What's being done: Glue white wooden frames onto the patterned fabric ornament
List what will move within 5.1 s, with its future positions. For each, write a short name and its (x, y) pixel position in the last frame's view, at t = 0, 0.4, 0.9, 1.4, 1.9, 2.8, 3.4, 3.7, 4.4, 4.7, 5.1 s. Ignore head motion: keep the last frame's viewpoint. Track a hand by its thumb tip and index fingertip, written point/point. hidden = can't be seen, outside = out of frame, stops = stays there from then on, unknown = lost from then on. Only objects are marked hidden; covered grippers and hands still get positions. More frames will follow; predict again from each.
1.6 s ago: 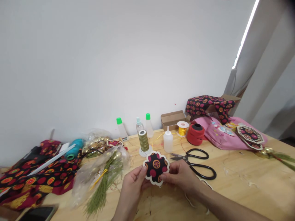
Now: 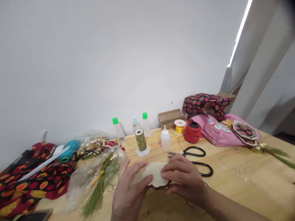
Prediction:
flower-shaped patterned fabric ornament: (156, 175) (160, 179) (158, 177) (154, 168) (153, 165) (151, 176) (150, 178) (150, 177) stops
large scalloped white wooden frame piece: (183, 193) (183, 193) (183, 193) (183, 193) (183, 193) (183, 193) (183, 193) (195, 170) (171, 165) (162, 171) (158, 176)
left hand: (145, 181)/(153, 178) (149, 183)/(156, 178) (152, 172)/(157, 172) (153, 175)/(154, 168) (156, 178)/(154, 171) (147, 170)/(149, 167) (147, 178)/(144, 175) unknown
right hand: (168, 193)/(160, 181) (167, 187)/(162, 178) (161, 169)/(169, 182) (159, 168)/(166, 180) (157, 178)/(163, 187) (178, 145)/(181, 151) (210, 187)/(209, 193) (203, 182)/(198, 184) (176, 166)/(174, 168) (168, 174)/(164, 178) (166, 180)/(165, 187)

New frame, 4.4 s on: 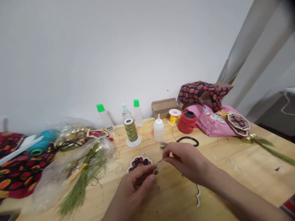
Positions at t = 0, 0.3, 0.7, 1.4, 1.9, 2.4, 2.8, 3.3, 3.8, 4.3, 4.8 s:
large scalloped white wooden frame piece: (164, 160) (154, 167) (150, 172) (176, 175) (178, 169) (193, 160) (204, 160) (185, 162) (205, 161) (188, 165) (177, 167)
left hand: (155, 176)/(156, 167) (149, 169)/(150, 166) (149, 175)/(155, 182) (162, 174)/(165, 185) (160, 171)/(163, 173) (145, 173)/(151, 188) (172, 168)/(177, 164) (168, 163)/(171, 174) (175, 172)/(174, 190) (176, 177)/(181, 195) (163, 188)/(168, 205)
right hand: (168, 157)/(166, 160) (159, 166)/(155, 169) (156, 173)/(155, 179) (173, 171)/(177, 177) (172, 167)/(176, 173) (180, 155)/(186, 161) (190, 157)/(194, 164) (181, 159)/(184, 165) (192, 160)/(198, 165) (183, 162)/(187, 168) (174, 166)/(176, 170)

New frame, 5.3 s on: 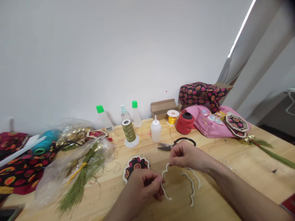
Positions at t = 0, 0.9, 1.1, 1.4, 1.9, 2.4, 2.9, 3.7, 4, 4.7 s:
large scalloped white wooden frame piece: (171, 164) (172, 160) (173, 157) (172, 157) (170, 160) (171, 160) (168, 168) (165, 160) (163, 165) (164, 159)
left hand: (163, 175)/(165, 191) (152, 172)/(153, 181) (162, 178)/(161, 185) (169, 179)/(170, 182) (166, 179)/(167, 192) (165, 177)/(168, 188) (160, 175)/(159, 189) (163, 174)/(164, 187) (158, 171)/(159, 185) (158, 166)/(156, 181)
right hand: (169, 163)/(170, 167) (168, 159)/(172, 165) (170, 155)/(174, 160) (169, 154)/(173, 159) (168, 159)/(172, 165) (170, 158)/(174, 165) (169, 165)/(173, 172) (166, 159)/(172, 175) (164, 167)/(162, 177) (165, 159)/(166, 174)

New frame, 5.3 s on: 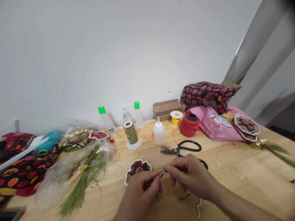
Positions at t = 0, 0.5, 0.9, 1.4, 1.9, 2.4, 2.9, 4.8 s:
large scalloped white wooden frame piece: (166, 168) (164, 175) (164, 173) (167, 165) (168, 171) (172, 179) (178, 185) (177, 198)
left hand: (161, 176)/(164, 192) (157, 179)/(159, 192) (156, 178)/(157, 196) (159, 176)/(160, 196) (170, 179)/(173, 184) (169, 176)/(171, 190) (165, 177)/(165, 186) (161, 175)/(161, 186)
right hand: (166, 168)/(171, 185) (164, 172)/(171, 192) (163, 170)/(169, 188) (167, 164)/(171, 178) (169, 168)/(168, 177) (167, 176)/(168, 185) (165, 172)/(164, 179) (181, 156)/(182, 164)

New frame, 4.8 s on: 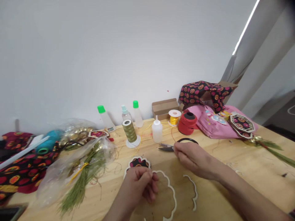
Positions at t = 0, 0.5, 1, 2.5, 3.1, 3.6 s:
large scalloped white wooden frame piece: (174, 192) (173, 197) (164, 188) (165, 187) (167, 178) (164, 154)
left hand: (158, 171)/(158, 181) (154, 166)/(156, 177) (146, 161)/(155, 173) (152, 187)/(157, 175) (155, 178)/(155, 180) (158, 173)/(152, 194)
right hand: (178, 153)/(179, 160) (167, 177)/(162, 177) (172, 165)/(170, 168) (176, 166)/(172, 165) (174, 161)/(170, 164) (175, 167)/(174, 164)

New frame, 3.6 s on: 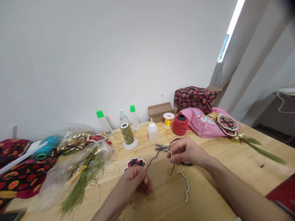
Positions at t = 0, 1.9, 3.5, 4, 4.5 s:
large scalloped white wooden frame piece: (159, 152) (150, 180) (143, 151) (135, 153) (127, 155)
short scalloped white wooden frame piece: (187, 183) outside (144, 156) stops
left hand: (153, 169)/(149, 189) (142, 201)/(143, 188) (136, 163)/(134, 157) unknown
right hand: (168, 162)/(167, 161) outside (150, 185)/(153, 158) (137, 184)/(144, 159) (139, 189)/(143, 161)

